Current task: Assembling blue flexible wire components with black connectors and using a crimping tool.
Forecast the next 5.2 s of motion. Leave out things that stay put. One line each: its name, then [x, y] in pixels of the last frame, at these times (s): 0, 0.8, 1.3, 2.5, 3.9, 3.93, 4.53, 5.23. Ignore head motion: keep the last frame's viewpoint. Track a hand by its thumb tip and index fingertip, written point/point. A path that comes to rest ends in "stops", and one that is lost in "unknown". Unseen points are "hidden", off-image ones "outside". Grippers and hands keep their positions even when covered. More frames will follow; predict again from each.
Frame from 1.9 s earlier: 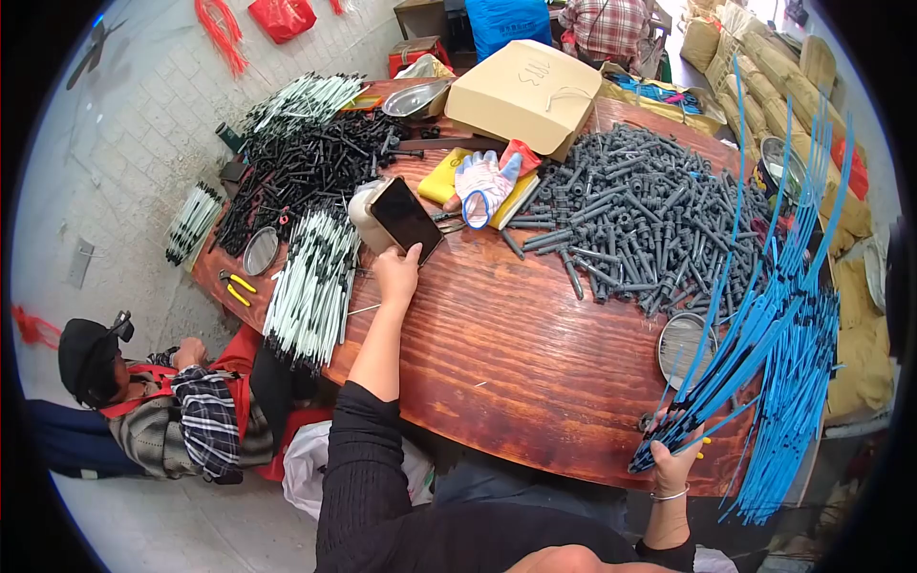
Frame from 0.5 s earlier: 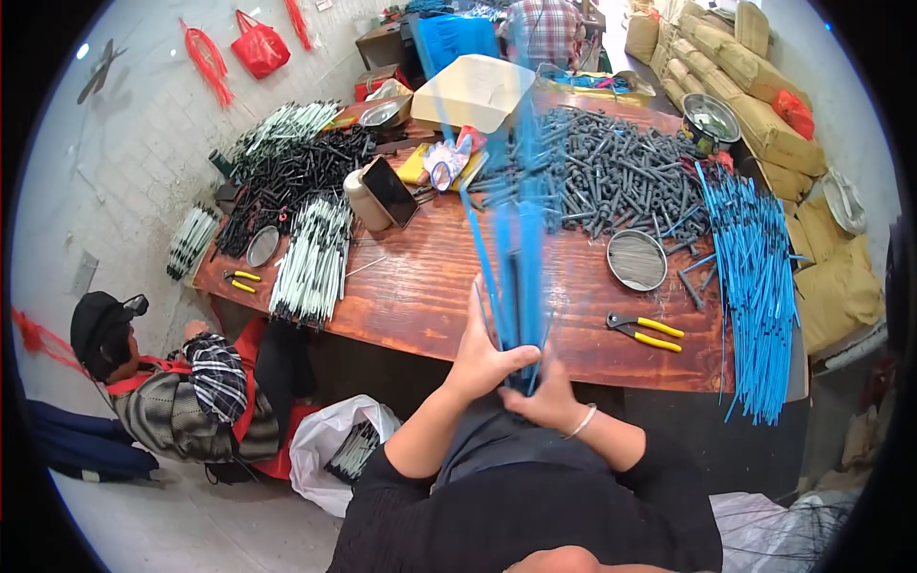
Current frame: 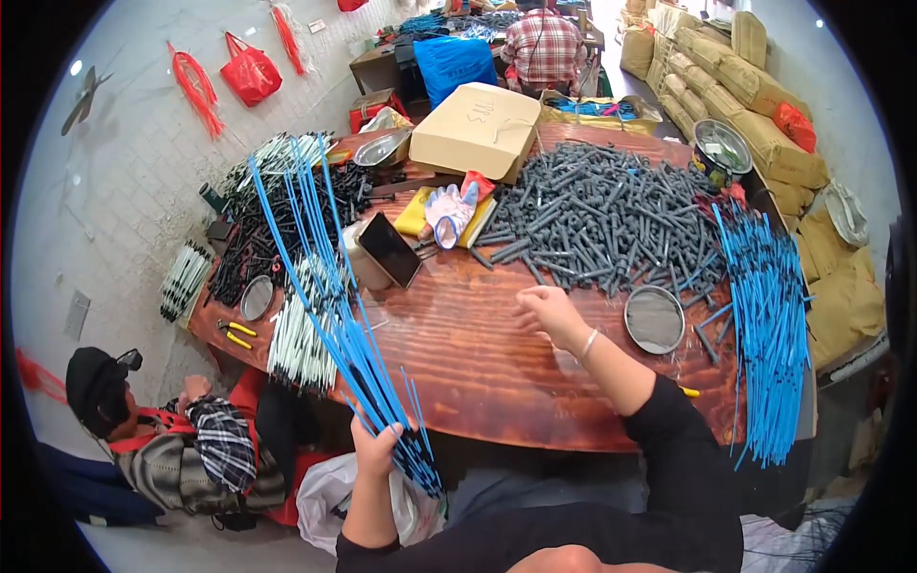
large bundle of blue ribs with black connectors: [348, 344] [398, 325] [430, 341] [423, 344] [438, 335] stops
cluster of gray plastic tubes: [502, 246] [512, 232] [536, 209] [529, 196] [529, 204] stops
left hand: [400, 427]/[389, 399] [408, 407]/[397, 379] [423, 404]/[403, 377] [418, 409]/[389, 380] [521, 425]/[520, 405] [493, 409]/[486, 385] [449, 388]/[428, 356] [674, 532]/[693, 527]
right hand: [519, 299]/[515, 298] [471, 265]/[464, 252] [522, 235]/[517, 222] [506, 224]/[505, 216] [644, 472]/[637, 469] [674, 515]/[662, 512] outside [735, 386]/[739, 389]

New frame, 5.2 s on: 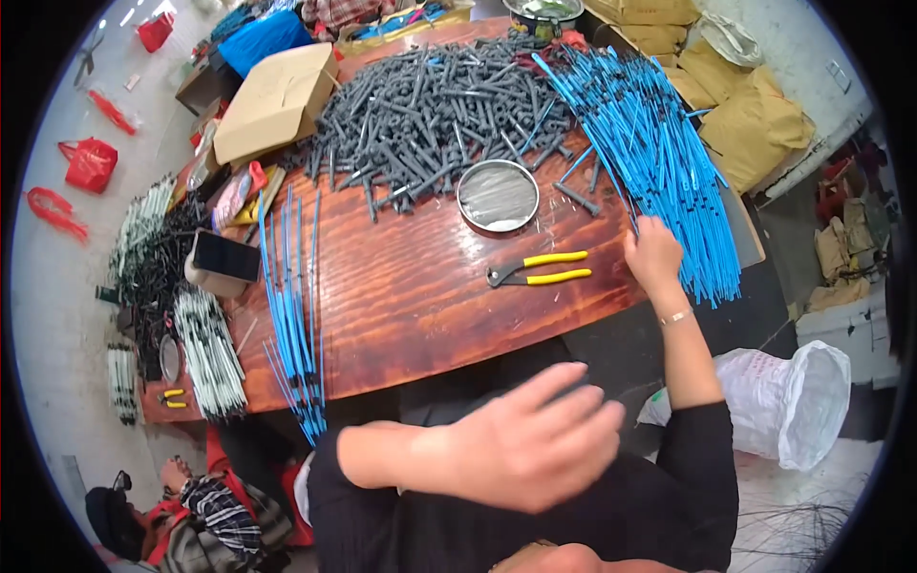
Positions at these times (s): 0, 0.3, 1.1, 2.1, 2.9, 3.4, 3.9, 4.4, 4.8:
small bunch of blue ribs with black tips: [590, 143] [588, 147] [550, 166] [412, 281] [407, 257] [426, 269] [418, 264] [440, 270] [444, 281]
left hand: [573, 446]/[598, 434] [550, 455]/[560, 416] [353, 312]/[355, 305] [304, 276]/[320, 270] [371, 204]/[369, 194] [376, 223]/[374, 211] [388, 217]/[389, 205] [413, 221]/[404, 205] [420, 235]/[411, 214]
right hand: [629, 232]/[637, 233] [619, 213]/[628, 216] [553, 170]/[553, 172] [525, 276]/[527, 268] [532, 166]/[538, 163] [632, 111]/[641, 119] [581, 106]/[594, 107] [579, 140]/[591, 135] [698, 196]/[703, 197]

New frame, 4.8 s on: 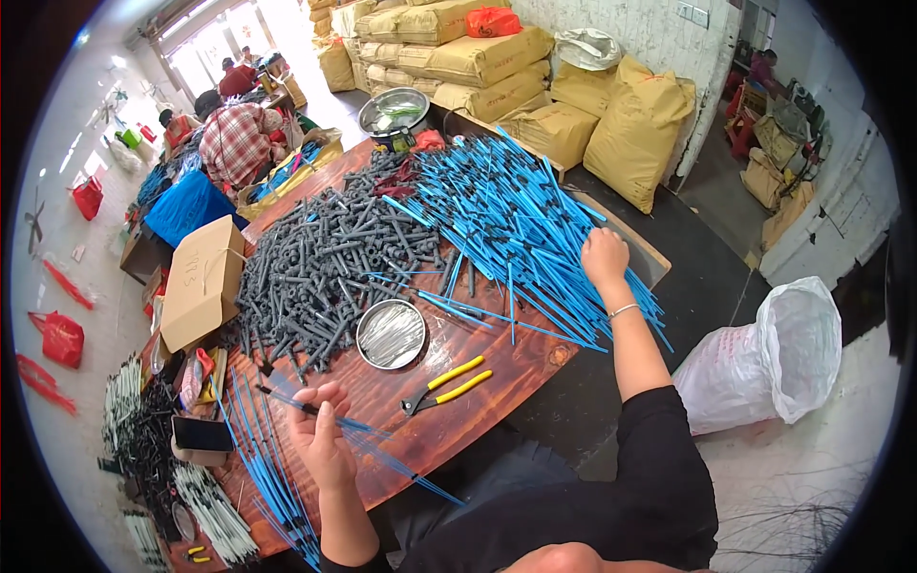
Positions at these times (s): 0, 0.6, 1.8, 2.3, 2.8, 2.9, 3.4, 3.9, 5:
small bunch of blue ribs with black tips: [354, 434] [373, 412] [338, 467] [332, 469] [335, 475] [333, 467] [343, 458] [337, 464] [340, 477]
left hand: [323, 405]/[312, 389] [347, 381]/[342, 373] [299, 452]/[299, 440] [291, 466]/[280, 447] [295, 479]/[292, 460] [298, 464]/[294, 447] [311, 453]/[307, 440] [319, 444]/[314, 430] [306, 456]/[302, 446]
right hand: [589, 241]/[594, 239] [431, 393]/[429, 386] [501, 254]/[507, 254] [380, 441]/[376, 435] [562, 231]/[568, 228] [544, 216]/[546, 211] [407, 405]/[407, 403] [497, 252]/[502, 251] [343, 471]/[348, 474]

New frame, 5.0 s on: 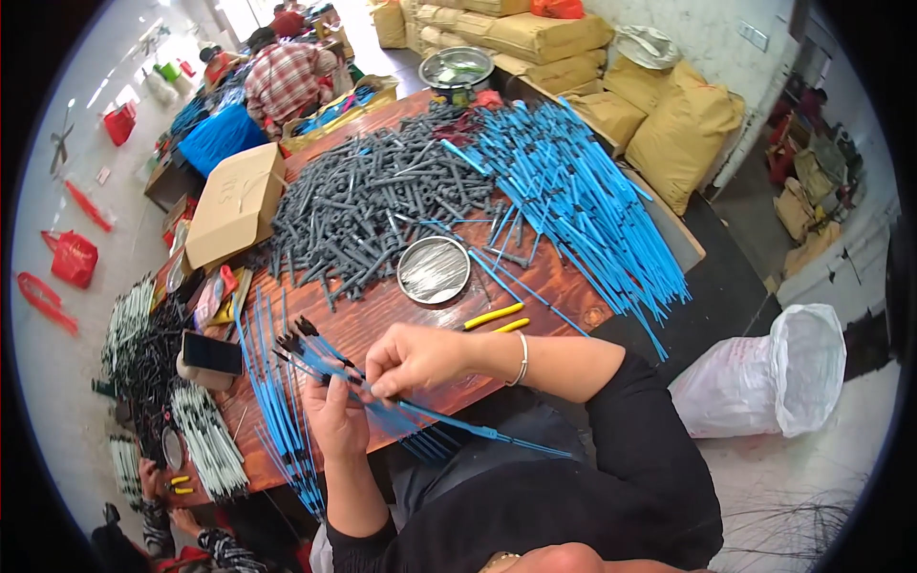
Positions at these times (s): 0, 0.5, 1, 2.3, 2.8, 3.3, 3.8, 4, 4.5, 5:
small bunch of blue ribs with black tips: [370, 398] [372, 395] [362, 368] [356, 487] [439, 506] [421, 438] [450, 471] [447, 478] [440, 463] [420, 443]
left hand: [336, 373]/[333, 362] [333, 369]/[329, 358] [358, 347]/[351, 322] [336, 513]/[325, 502] [468, 528]/[470, 524] [439, 444]/[444, 433] [461, 481]/[468, 464] [462, 487]/[467, 474] [459, 457]/[463, 451] [435, 445]/[440, 436]
right hand: [376, 391]/[380, 396] [561, 215]/[565, 216] [492, 130]/[504, 126] [507, 267]/[513, 240] [447, 482]/[410, 464] [448, 318]/[450, 315] [428, 280]/[423, 273] [392, 405]/[369, 394] outside [433, 270]/[434, 268]

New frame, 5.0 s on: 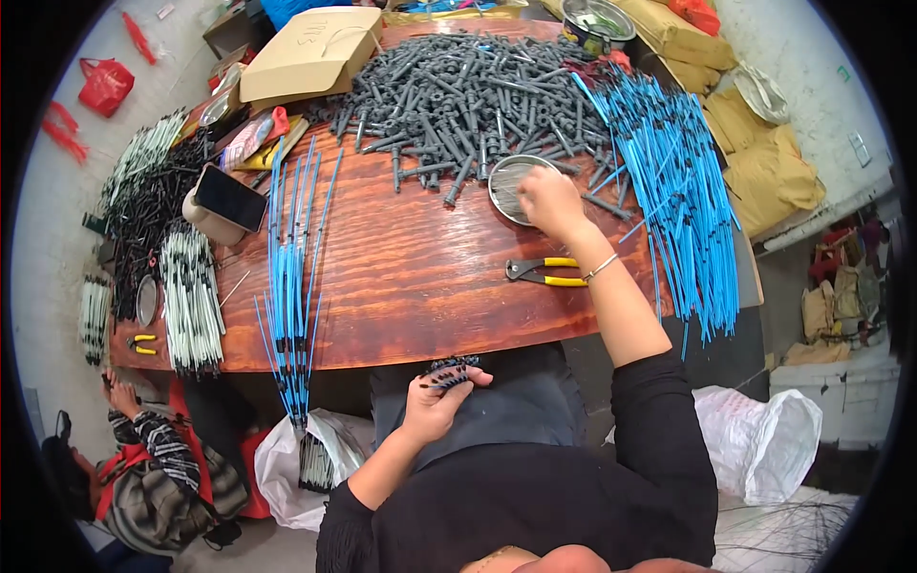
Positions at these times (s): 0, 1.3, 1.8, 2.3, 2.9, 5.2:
small bunch of blue ribs with black tips: [451, 375] [452, 342] [453, 342] [453, 342] [455, 342] [461, 341]
left hand: [468, 383]/[477, 375] [470, 361]/[480, 346] [471, 362]/[479, 348] [471, 362]/[480, 350] [471, 362]/[481, 351] [474, 360]/[486, 344]
right hand: [523, 192]/[525, 190] [508, 339]/[496, 332] [510, 339]/[496, 330] [510, 342]/[494, 334] [504, 344]/[488, 336] [490, 335]/[475, 328]

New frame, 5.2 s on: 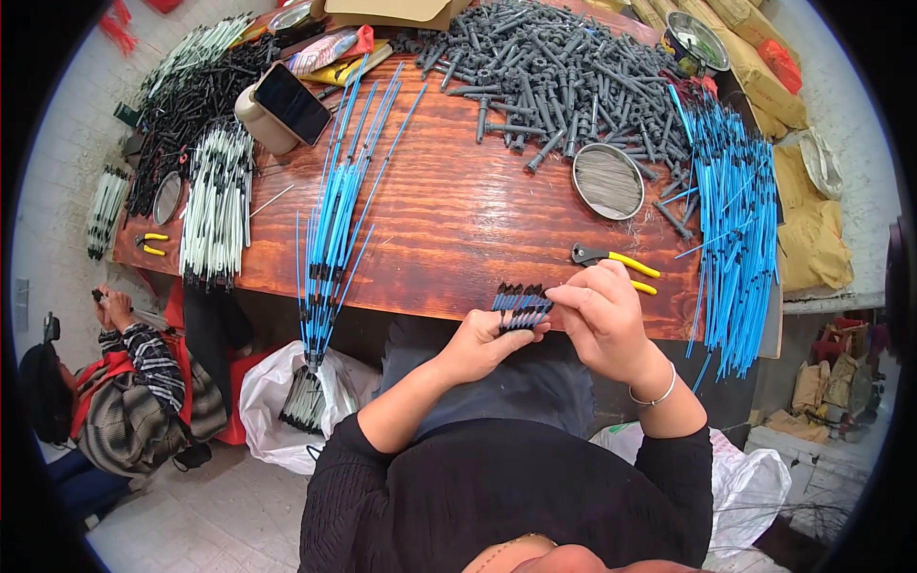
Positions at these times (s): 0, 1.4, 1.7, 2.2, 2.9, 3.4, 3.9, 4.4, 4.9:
small bunch of blue ribs with black tips: [521, 311] [518, 317] [516, 317] [516, 318] [517, 316] [514, 346] [509, 352] [507, 328] [504, 317]
thin metal wire: [539, 312] [528, 311] [519, 306] [515, 308] [514, 310] [532, 370] [528, 375] [526, 335] [523, 317]
thin metal wire: hidden hidden hidden hidden hidden hidden hidden [620, 179] [559, 291]
left hand: [530, 334]/[546, 320] [518, 319]/[544, 320] [518, 316]/[544, 318] [489, 299]/[539, 313] [505, 303]/[541, 321] [504, 348]/[539, 354] [501, 366]/[533, 362] [489, 333]/[528, 336] [491, 305]/[529, 323]
right hand: [567, 313]/[560, 302] [559, 319]/[547, 303] [551, 316]/[535, 294] [560, 314]/[535, 298] [556, 312]/[545, 294] [618, 204]/[621, 204] [606, 190]/[612, 190] [626, 188]/[627, 187] [592, 302]/[578, 291]

